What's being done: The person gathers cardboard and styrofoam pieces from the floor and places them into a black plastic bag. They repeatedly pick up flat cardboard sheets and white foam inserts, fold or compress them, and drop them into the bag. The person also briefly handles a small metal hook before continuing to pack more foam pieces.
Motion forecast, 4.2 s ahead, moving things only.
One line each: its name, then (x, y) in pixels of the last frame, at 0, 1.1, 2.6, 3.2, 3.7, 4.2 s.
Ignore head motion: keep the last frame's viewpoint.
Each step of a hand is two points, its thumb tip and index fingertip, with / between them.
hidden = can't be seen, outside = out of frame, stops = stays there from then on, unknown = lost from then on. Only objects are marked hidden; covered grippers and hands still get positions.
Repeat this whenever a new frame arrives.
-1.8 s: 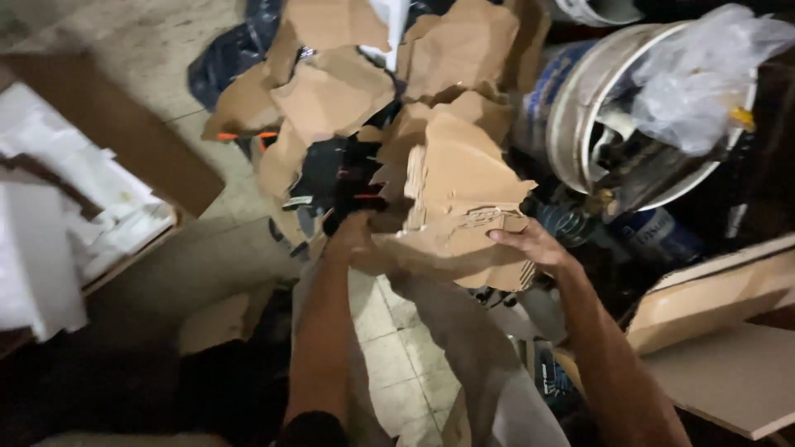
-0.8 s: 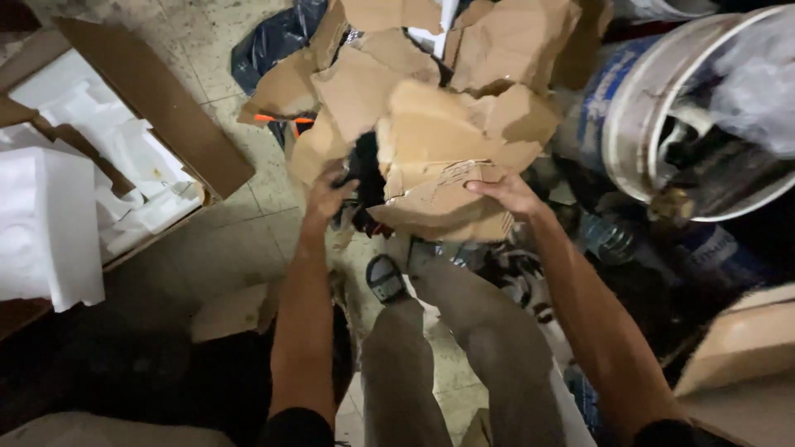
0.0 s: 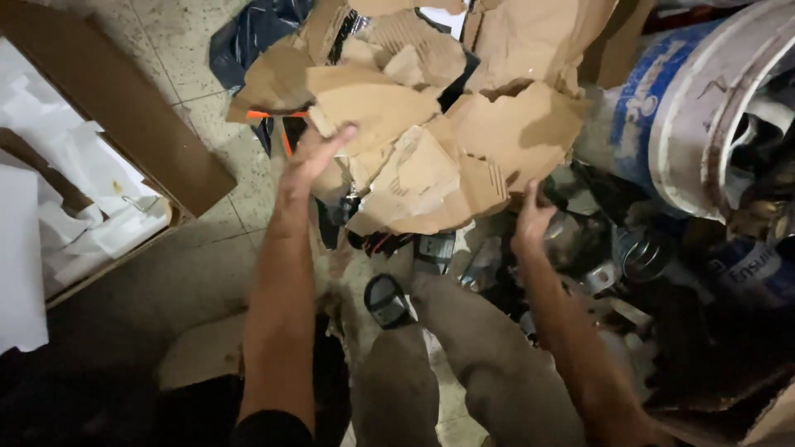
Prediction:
stack of torn cardboard sheets: (410, 155) (431, 198) (595, 323) (615, 231) (645, 212) (666, 195)
black plastic bag: (258, 37) (258, 37) (258, 37) (258, 37) (258, 37) (412, 2)
L-shaped white foam insert: (445, 20) (445, 20) (445, 20) (414, 80) (364, 123) (281, 77)
left hand: (369, 128)/(335, 111) (397, 193)/(378, 182) (391, 207)/(360, 193) (425, 38)/outside (384, 43)/(341, 7) (354, 84)/(345, 61)
right hand: (526, 177)/(540, 196) (469, 235)/(491, 206) (659, 423)/(659, 380) (681, 337)/(668, 315) (699, 313)/(687, 287) (711, 302)/(703, 272)

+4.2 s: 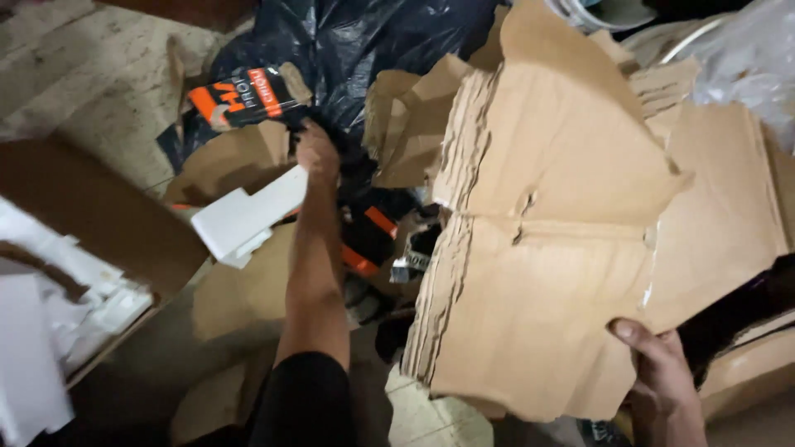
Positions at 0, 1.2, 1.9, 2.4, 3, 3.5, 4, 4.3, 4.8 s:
stack of torn cardboard sheets: (578, 230) (651, 366) outside (550, 360) (586, 402) (594, 399) (517, 304) (500, 329) outside
black plastic bag: (354, 56) (394, 113) outside (567, 8) (486, 63) (498, 74) outside hidden hidden
left hand: (315, 139)/(303, 120) (305, 185)/(282, 188) (770, 209)/(635, 181) (719, 283)/(740, 236) (562, 173)/(535, 110) (471, 105)/(478, 83) (471, 108)/(425, 56) unknown
right hand: (617, 326)/(617, 294) outside/(686, 425) outside (606, 408)/(587, 395) outside outside/(622, 418) (556, 397)/(556, 392) (573, 431)/(553, 413) outside/(793, 407)

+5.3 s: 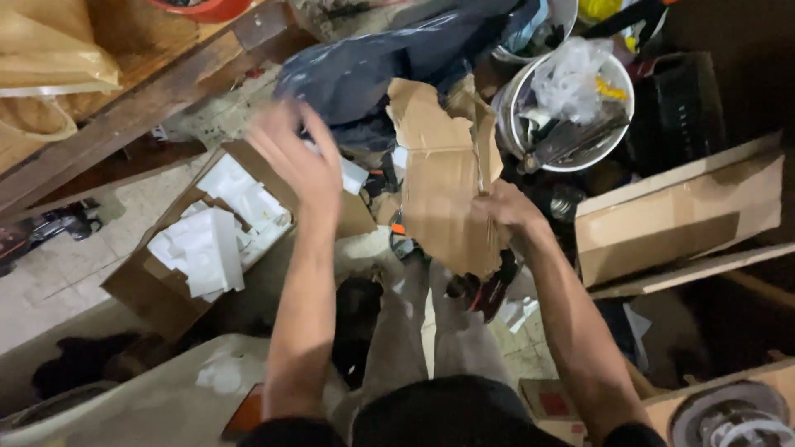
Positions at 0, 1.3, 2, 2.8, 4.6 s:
stack of torn cardboard sheets: (447, 174) (399, 137) (389, 109) (415, 88) (420, 40)
black plastic bag: (385, 68) (342, 148) (319, 159) (351, 139) (421, 114)
left hand: (303, 106)/(287, 100) (340, 213)/(299, 215) (324, 269)/(326, 256) (343, 213)/(364, 206) (295, 123)/(275, 129)
right hand: (453, 208)/(471, 210) (429, 142)/(439, 141) (415, 123)/(419, 121) (376, 194)/(384, 184) (589, 69)/(594, 63)

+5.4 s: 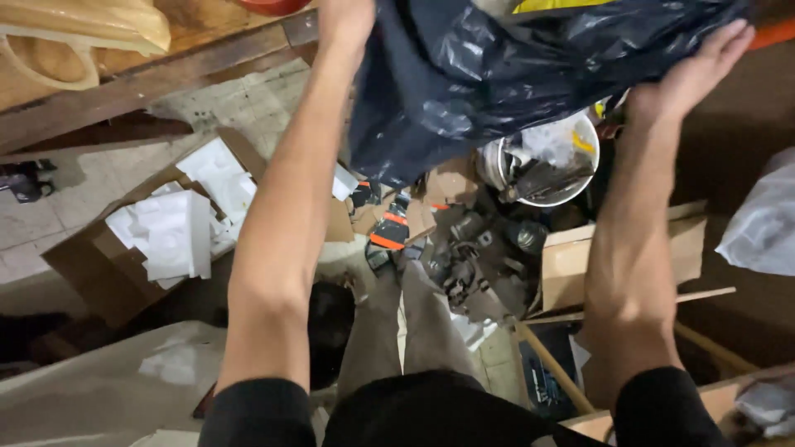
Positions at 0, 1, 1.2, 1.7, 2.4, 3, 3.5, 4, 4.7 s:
black plastic bag: (497, 68) (461, 58) (458, 95) (458, 95) (458, 95) (458, 95) (458, 95) (458, 95) (410, 77)
L-shaped white foam insert: (344, 181) (344, 181) (344, 181) (344, 181) (313, 152) (305, 143) (328, 136) stops
flat brown cardboard pieces: (338, 221) (338, 221) (338, 221) (338, 221) (311, 193) (303, 178) (326, 181) (389, 162) (526, 127)
left hand: (309, 27)/(312, 17) (359, 22)/outside (362, 59)/(349, 27) (322, 236)/(319, 240) (299, 212)/(304, 229) (308, 192)/(304, 207) (337, 203)/(327, 209) (361, 159)/(357, 164) (420, 82)/(419, 69)

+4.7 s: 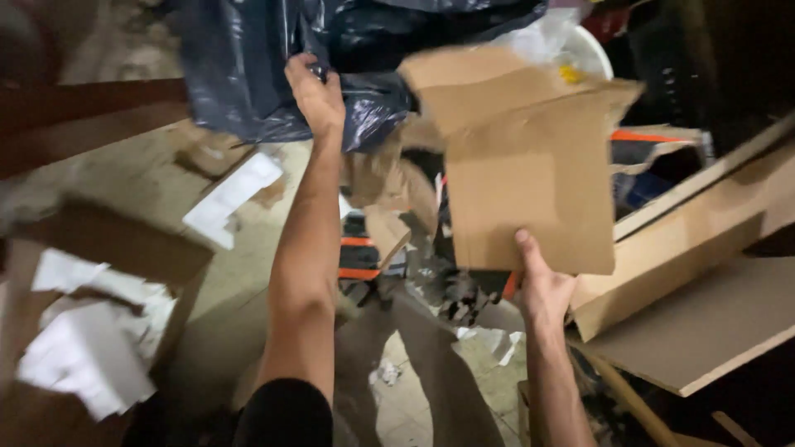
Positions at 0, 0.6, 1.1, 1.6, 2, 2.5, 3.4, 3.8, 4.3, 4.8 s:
black plastic bag: (317, 62) (246, 98) (263, 100) (229, 133) (243, 179) (298, 132) (306, 190) (306, 190) (310, 186) (280, 139)
flat brown cardboard pieces: (528, 168) (346, 123) (340, 108) (386, 204) (304, 138) (337, 123) hidden hidden hidden hidden
small white foam slab: (309, 232) (309, 232) (309, 232) (309, 232) (309, 232) (309, 232) (309, 232) (310, 211) (288, 244) (288, 244)
bunch of crumpled cardboard scraps: (391, 180) (391, 180) (391, 180) (391, 180) (391, 180) (391, 180) (436, 163) (390, 208) (394, 239) (457, 264)
left hand: (326, 75)/(315, 56) (166, 121)/(134, 36) (78, 104)/(105, 74) outside (70, 259)/(93, 187) (158, 231)/(57, 193) (322, 264)/(301, 273) (316, 227)/(295, 235) (360, 199)/(322, 183) (260, 171)/(254, 158)
right hand: (523, 233)/(548, 224) (420, 206)/(444, 187) (394, 169)/(390, 132) (355, 213)/(370, 216) (329, 86)/(336, 76) (392, 145)/(404, 125) (414, 152)/(415, 149) (416, 157)/(420, 154) (402, 221)/(414, 212) (490, 302)/(509, 278)

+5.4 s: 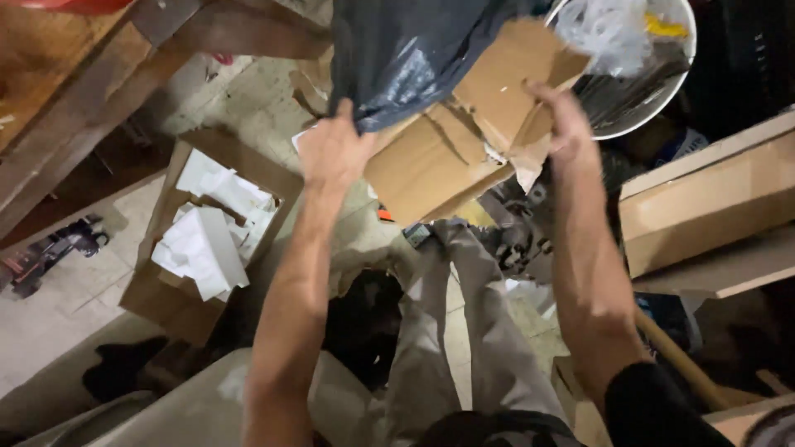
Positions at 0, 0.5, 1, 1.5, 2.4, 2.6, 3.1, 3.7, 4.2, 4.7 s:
black plastic bag: (416, 56) (383, 28) (278, 84) (298, 89) (335, 108) (341, 97) (312, 79) (362, 83) (381, 80) (385, 89)
bunch of crumpled cardboard scraps: (472, 130) (428, 64) (363, 52) (325, 29) hidden hidden hidden hidden hidden hidden
ragged brown cardboard piece: hidden hidden (452, 144) (453, 149) (454, 154) (468, 201) (427, 150) (458, 27) (449, 34) hidden
left hand: (380, 129)/(352, 121) (373, 148)/(377, 145) (112, 90)/(116, 26) (107, 76)/(138, 47) (274, 130)/(256, 124) (269, 147)/(265, 142) (311, 148)/(335, 137) (232, 122)/(260, 112) (198, 141)/(241, 136) (243, 119)/(263, 107)
right hand: (519, 99)/(520, 90) (517, 70)/(538, 81) (452, 65)/(441, 49) (448, 125)/(442, 119) (501, 144)/(503, 139) (503, 199)/(506, 199) (416, 117)/(428, 103) (516, 8)/(547, 7) outside (533, 58)/(530, 28)

